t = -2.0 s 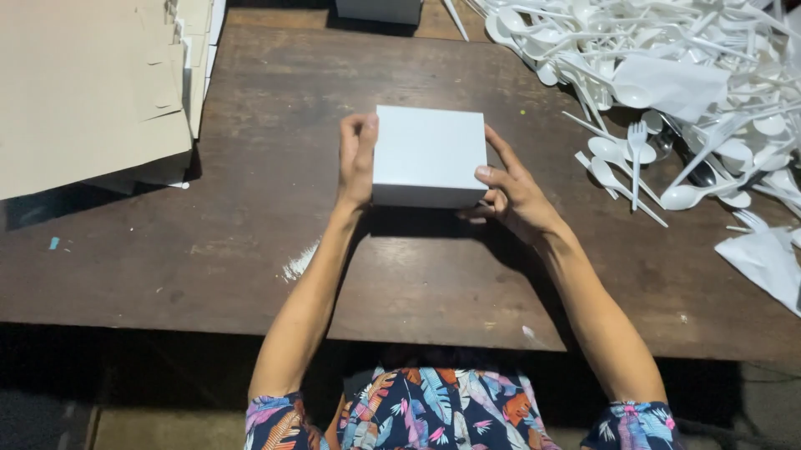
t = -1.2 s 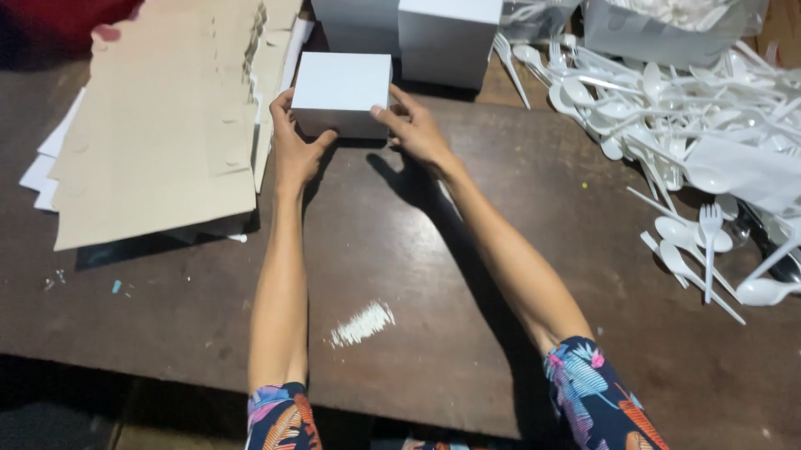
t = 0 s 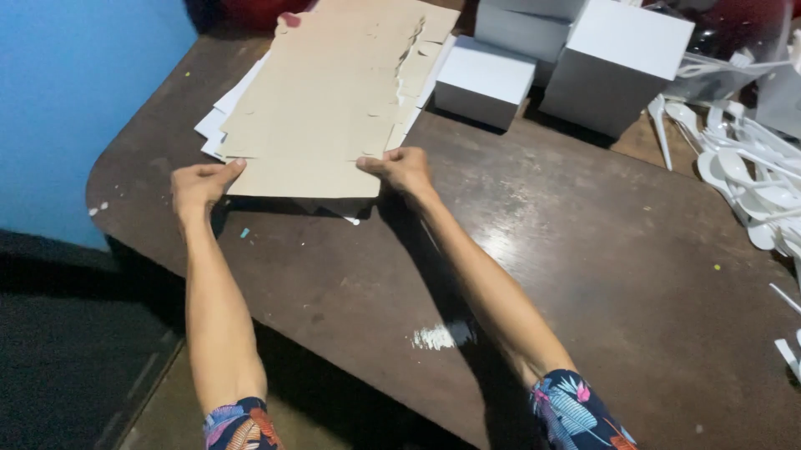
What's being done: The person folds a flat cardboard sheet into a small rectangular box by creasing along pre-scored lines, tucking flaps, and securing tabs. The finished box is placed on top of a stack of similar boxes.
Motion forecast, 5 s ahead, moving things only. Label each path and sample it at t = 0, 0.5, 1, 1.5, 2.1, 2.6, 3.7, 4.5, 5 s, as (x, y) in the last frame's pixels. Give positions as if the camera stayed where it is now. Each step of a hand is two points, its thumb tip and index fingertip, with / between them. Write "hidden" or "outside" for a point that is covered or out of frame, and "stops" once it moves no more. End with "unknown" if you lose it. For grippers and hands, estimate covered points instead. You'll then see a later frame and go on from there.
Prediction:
small white cardboard box: (483, 82) (483, 82) (483, 82) (483, 82) (483, 82) (538, 128) (701, 19) (617, 46) hidden
beige die-cut cardboard sheet: (323, 90) (310, 108) (315, 115) (445, 271) (569, 343) (579, 320) stops
left hand: (241, 165)/(220, 170) (227, 170)/(211, 168) (228, 160)/(220, 154) (390, 337)/(385, 300) (549, 221)/(535, 144) (513, 143)/(484, 142) outside (606, 40)/outside (591, 113)/(564, 77)
right hand: (365, 163)/(379, 166) (363, 179)/(381, 176) (381, 170)/(388, 173) (559, 308)/(558, 292) (673, 410)/(662, 387) (600, 124)/(583, 146) (731, 26)/(745, 51) (692, 17)/(684, 34) (659, 205)/(679, 187)

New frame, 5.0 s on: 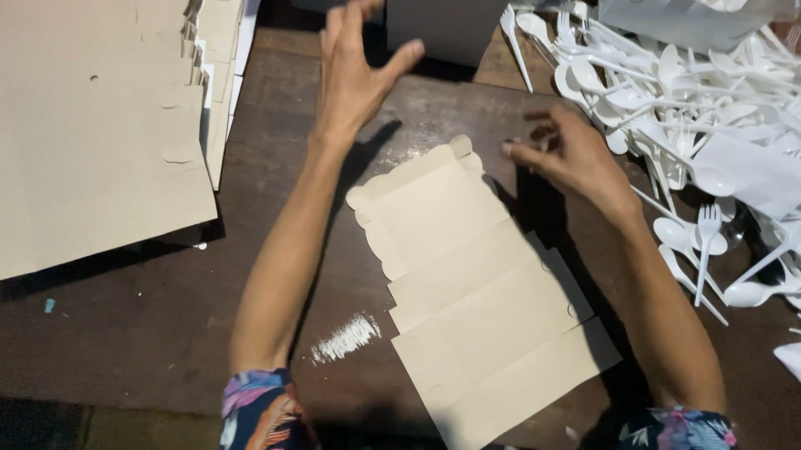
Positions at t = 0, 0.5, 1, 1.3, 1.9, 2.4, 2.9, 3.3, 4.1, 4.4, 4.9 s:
beige die-cut cardboard sheet: (466, 288) (495, 266) (511, 261) (509, 263) (516, 273) (497, 242) (517, 247) (516, 241) (524, 247) (523, 243) (522, 251)
left hand: (419, 50)/(380, 8) (487, 344)/(457, 251) (528, 357)/(522, 270) (447, 385)/(460, 297) (419, 360)/(427, 341) (470, 301)/(475, 254) (489, 315)/(487, 257) (433, 312)/(438, 259) (475, 338)/(474, 279) (520, 397)/(534, 334) (425, 338)/(427, 283)
right hand: (508, 142)/(527, 114) (544, 251)/(575, 232) (507, 287)/(512, 238) (502, 289)/(509, 236) (522, 405)/(513, 358) (522, 304)/(535, 272) (477, 314)/(484, 253) (534, 320)/(548, 258) (546, 395)/(547, 330) (551, 389)/(551, 332) (549, 355)/(560, 302)

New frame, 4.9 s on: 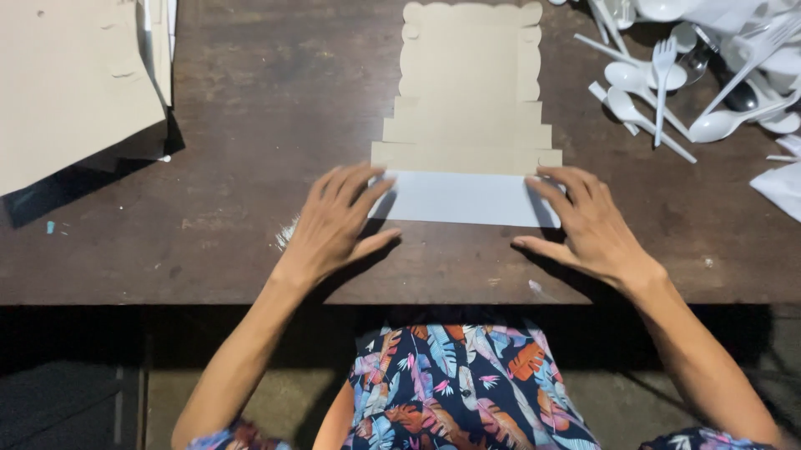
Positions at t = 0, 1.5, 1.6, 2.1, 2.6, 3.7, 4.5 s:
beige die-cut cardboard sheet: (468, 125) (454, 136) (453, 137) (456, 142) (454, 144) (454, 142) (454, 175)
left hand: (398, 237)/(391, 181) (461, 191)/(464, 137) (442, 201)/(443, 143) (405, 209)/(406, 147) (426, 221)/(430, 157) (428, 223)/(429, 96) (420, 245)/(435, 215)
right hand: (524, 240)/(528, 185) (461, 198)/(461, 144) (460, 199)/(461, 145) (425, 257)/(414, 207) (517, 255)/(509, 210) (501, 216)/(514, 116) (540, 236)/(535, 212)

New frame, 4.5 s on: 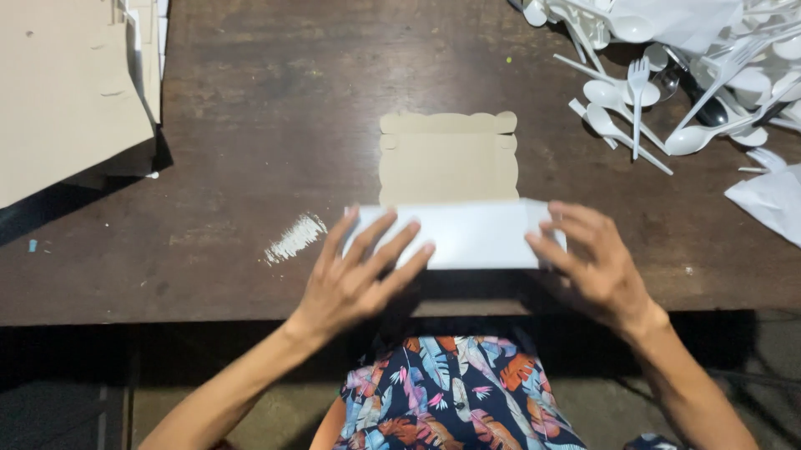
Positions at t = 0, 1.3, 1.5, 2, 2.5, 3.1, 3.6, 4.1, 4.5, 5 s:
beige die-cut cardboard sheet: (448, 206) (456, 142) (458, 166) (461, 205) (456, 202) (458, 194) stops
left hand: (416, 278)/(430, 248) (458, 14)/outside (480, 119)/(493, 107) (468, 281)/(480, 248) (494, 226)/(457, 147) (432, 191)/(407, 131) (433, 187)/(409, 131) (486, 181)/(473, 122) (452, 187)/(438, 131) (454, 269)/(453, 160)
right hand: (534, 264)/(528, 243) (501, 242)/(504, 233) (488, 255)/(489, 237) (549, 294)/(539, 276) (456, 180)/(455, 138) (472, 170)/(481, 129) (427, 166)/(433, 124) (513, 158)/(523, 119) (516, 160)/(525, 121) (517, 161)/(519, 126)

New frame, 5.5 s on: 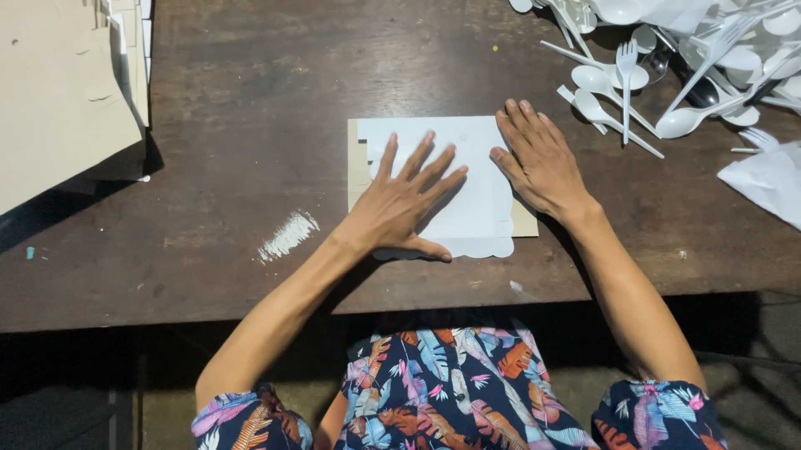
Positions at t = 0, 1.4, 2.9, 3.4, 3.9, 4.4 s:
beige die-cut cardboard sheet: (442, 184) (458, 161) (437, 182) (438, 182) (440, 186) (432, 192)
left hand: (454, 265)/(469, 171) (473, 179)/(472, 133) (403, 170)/(382, 104) (486, 157)/(464, 97) (416, 188)/(389, 113) (409, 204)/(401, 131)
right hand: (491, 152)/(497, 115) (543, 121)/(535, 97) (407, 151)/(418, 106) (459, 143)/(469, 103) (459, 148)/(470, 108) (457, 191)/(459, 138)

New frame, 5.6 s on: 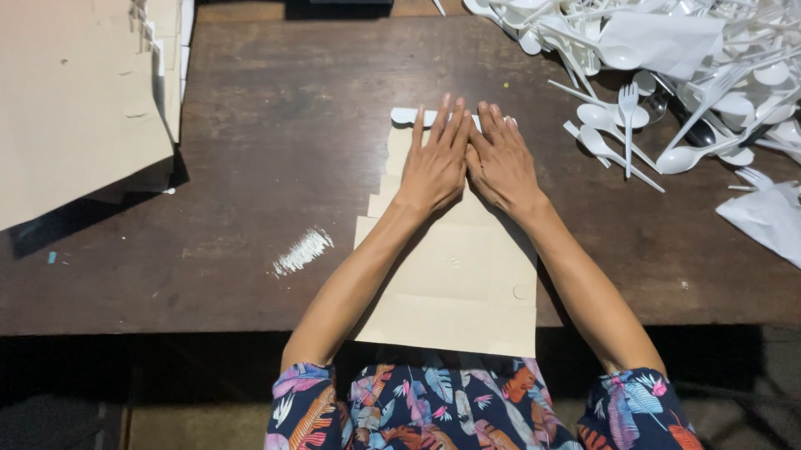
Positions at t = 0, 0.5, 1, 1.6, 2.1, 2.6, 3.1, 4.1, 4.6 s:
beige die-cut cardboard sheet: (448, 229) (447, 228) (454, 229) (450, 231) (448, 228) (441, 225) (424, 209) (440, 229) (447, 236)
left hand: (457, 151)/(464, 112) (448, 164)/(427, 116) (436, 165)/(428, 118) (465, 161)/(433, 118) (425, 157)/(400, 116) (412, 273)/(344, 203) (362, 239)/(317, 150) (370, 220)/(355, 131) (384, 230)/(373, 187)
right hand: (468, 145)/(465, 119) (466, 145)/(469, 114) (404, 143)/(417, 110) (469, 160)/(491, 124) (472, 158)/(493, 124) (496, 105)/(513, 111) (542, 170)/(561, 170) (429, 180)/(421, 156) (417, 227)/(408, 185)

